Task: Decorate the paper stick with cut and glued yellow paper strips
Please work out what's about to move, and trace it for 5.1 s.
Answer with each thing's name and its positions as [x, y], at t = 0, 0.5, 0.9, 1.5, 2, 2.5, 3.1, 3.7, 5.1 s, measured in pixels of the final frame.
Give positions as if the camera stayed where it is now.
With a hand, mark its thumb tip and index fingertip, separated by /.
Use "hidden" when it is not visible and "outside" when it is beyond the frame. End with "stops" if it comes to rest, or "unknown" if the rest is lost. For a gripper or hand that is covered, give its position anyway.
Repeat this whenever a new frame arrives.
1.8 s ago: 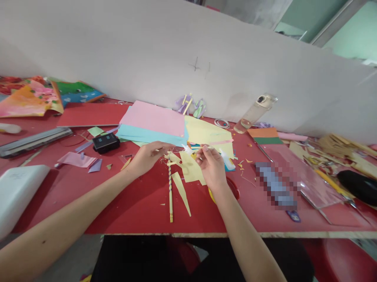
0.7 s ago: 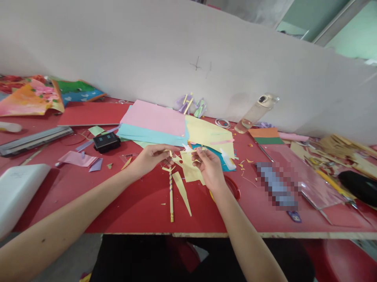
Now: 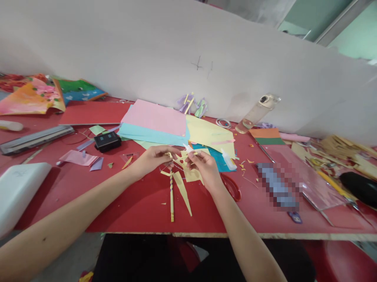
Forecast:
left hand: [175, 157]/[181, 154] [175, 158]/[177, 150] [174, 156]/[175, 150] [174, 155]/[174, 152] [176, 155]/[175, 152] [176, 155]/[175, 154] stops
right hand: [190, 153]/[189, 156] [194, 151]/[193, 155] [191, 152]/[190, 157] [190, 154]/[190, 159] [189, 153]/[187, 156] [188, 155]/[187, 160] [189, 154]/[187, 158] [191, 153]/[189, 154] [207, 158]/[207, 150]

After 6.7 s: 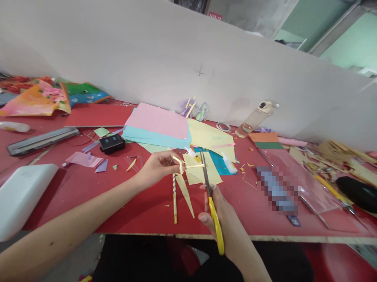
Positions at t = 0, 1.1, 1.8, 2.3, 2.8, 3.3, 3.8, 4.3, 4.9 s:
bent yellow paper stick frame: [181, 164] [182, 166] [181, 164] [176, 172] [175, 179] [178, 174] [181, 160] [171, 147] [173, 150]
yellow and red handled scissors: [212, 205] [213, 205] [224, 191] [223, 184] [229, 187] stops
tapered yellow paper strip: [185, 194] [185, 194] [185, 194] [185, 194] [185, 194] [185, 194] [185, 194] [187, 195] [188, 176]
small glue bottle with yellow label: [197, 158] [197, 158] [197, 158] [197, 158] [197, 158] [197, 158] [197, 158] [197, 158] [186, 152]
left hand: [185, 168]/[182, 169] [185, 169]/[182, 169] [184, 167]/[181, 166] [182, 173]/[178, 170] [182, 181]/[177, 179] [183, 177]/[181, 171] [182, 162]/[180, 158] [171, 146]/[169, 140] [177, 154]/[177, 149]
right hand: [200, 209]/[203, 186] [200, 207]/[207, 189] [214, 188]/[219, 183] [224, 183]/[228, 179] [202, 201]/[199, 187] [206, 186]/[201, 183] [199, 169]/[197, 169] [182, 180]/[182, 181] [191, 155]/[190, 149]

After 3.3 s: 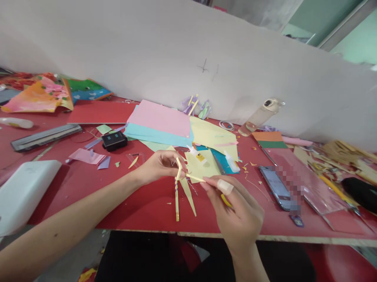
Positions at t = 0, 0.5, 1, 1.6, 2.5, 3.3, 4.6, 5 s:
bent yellow paper stick frame: [181, 172] [183, 158] [173, 145] [175, 148] [176, 147] [177, 144] [187, 146] [187, 147]
notched yellow paper sheet: [203, 166] [203, 166] [203, 166] [198, 167] [211, 146] [195, 166] [194, 190] [193, 190]
tapered yellow paper strip: [188, 193] [188, 193] [189, 194] [191, 174] [191, 174] hidden hidden hidden
small glue bottle with yellow label: [200, 157] [200, 157] [200, 157] [188, 150] hidden hidden hidden hidden
left hand: [186, 175]/[183, 170] [184, 160]/[182, 156] [173, 144]/[171, 138] [179, 152]/[179, 147] [176, 148]/[177, 144] [174, 146]/[177, 142] [182, 156]/[186, 145] [182, 158]/[185, 148]
right hand: [209, 185]/[204, 182] [201, 168]/[200, 167] [184, 178]/[184, 179] [193, 153]/[192, 148] [219, 143]/[220, 141] [201, 154]/[199, 146] [192, 161]/[187, 163] [191, 162]/[188, 166]

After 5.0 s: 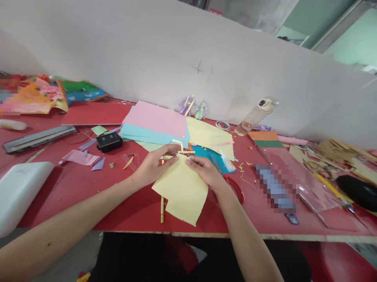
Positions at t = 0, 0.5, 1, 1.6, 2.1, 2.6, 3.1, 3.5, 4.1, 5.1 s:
bent yellow paper stick frame: [182, 147] [182, 150] [182, 150] [179, 147] [181, 149] [182, 150] [181, 149] [177, 145] stops
notched yellow paper sheet: [183, 188] [182, 187] [182, 188] [179, 183] [179, 185] [179, 188] [176, 186] [177, 180] stops
left hand: [176, 158]/[180, 147] [177, 159]/[182, 150] [178, 160]/[183, 151] [175, 156]/[178, 147] [176, 157]/[181, 150] [176, 159]/[181, 150] [175, 156]/[180, 151] [173, 153]/[175, 146] [172, 150]/[172, 142] [173, 152]/[175, 144]
right hand: [186, 161]/[183, 165] [190, 156]/[188, 155] [189, 155]/[187, 156] [187, 159]/[185, 155] [182, 161]/[179, 158] [182, 160]/[178, 157] [180, 161]/[178, 159] [180, 161]/[181, 161] [180, 161]/[179, 158] [182, 159]/[180, 164]

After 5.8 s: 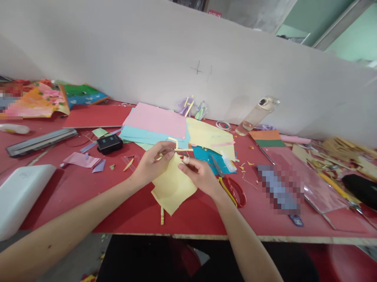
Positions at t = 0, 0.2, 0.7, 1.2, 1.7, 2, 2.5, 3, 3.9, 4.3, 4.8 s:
bent yellow paper stick frame: [177, 146] [178, 146] [179, 147] [180, 149] [180, 151] [181, 151] [181, 151] [182, 153] [185, 154] [178, 148] [180, 146]
notched yellow paper sheet: [174, 184] [173, 185] [173, 186] [176, 188] [176, 191] [176, 191] [176, 192] [174, 191] [174, 191] [175, 186] [177, 184]
left hand: [173, 153]/[175, 147] [173, 152]/[176, 147] [175, 155]/[177, 148] [177, 157]/[178, 149] [177, 158]/[179, 150] [177, 159]/[181, 151] [177, 159]/[181, 151] [178, 161]/[183, 153] [179, 163]/[183, 156] [175, 156]/[177, 148] [172, 153]/[178, 147]
right hand: [180, 165]/[181, 171] [179, 165]/[180, 171] [179, 165]/[179, 172] [188, 157]/[186, 155] [187, 157]/[186, 160] [187, 157]/[187, 161] [187, 159]/[185, 160] [186, 160]/[185, 162] [187, 161]/[187, 164] [181, 164]/[181, 164] [182, 163]/[180, 166]

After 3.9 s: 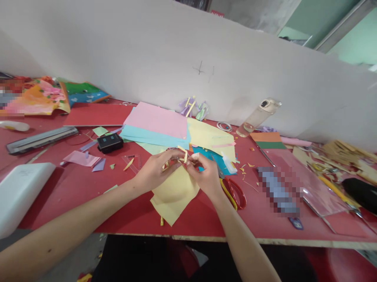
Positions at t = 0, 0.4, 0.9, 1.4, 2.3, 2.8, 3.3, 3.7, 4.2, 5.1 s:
bent yellow paper stick frame: [186, 154] [179, 148] [181, 147] [182, 147] [177, 146] [176, 145] [180, 145] [176, 151] [178, 152] [182, 148]
notched yellow paper sheet: [174, 192] [175, 187] [177, 185] [179, 187] [177, 184] [174, 182] [179, 183] [181, 187] [184, 189] [184, 188]
left hand: [179, 163]/[184, 157] [176, 156]/[177, 148] [172, 153]/[179, 148] [176, 157]/[180, 149] [174, 153]/[175, 150] [174, 153]/[174, 150] [172, 147]/[171, 135] [176, 152]/[173, 157] [176, 163]/[178, 152] [168, 145]/[177, 144]
right hand: [188, 162]/[188, 165] [182, 165]/[181, 164] [183, 164]/[180, 167] [183, 162]/[182, 168] [183, 162]/[180, 162] [179, 164]/[180, 166] [186, 161]/[187, 169] [184, 163]/[185, 172] [186, 164]/[190, 173] [188, 162]/[188, 169]

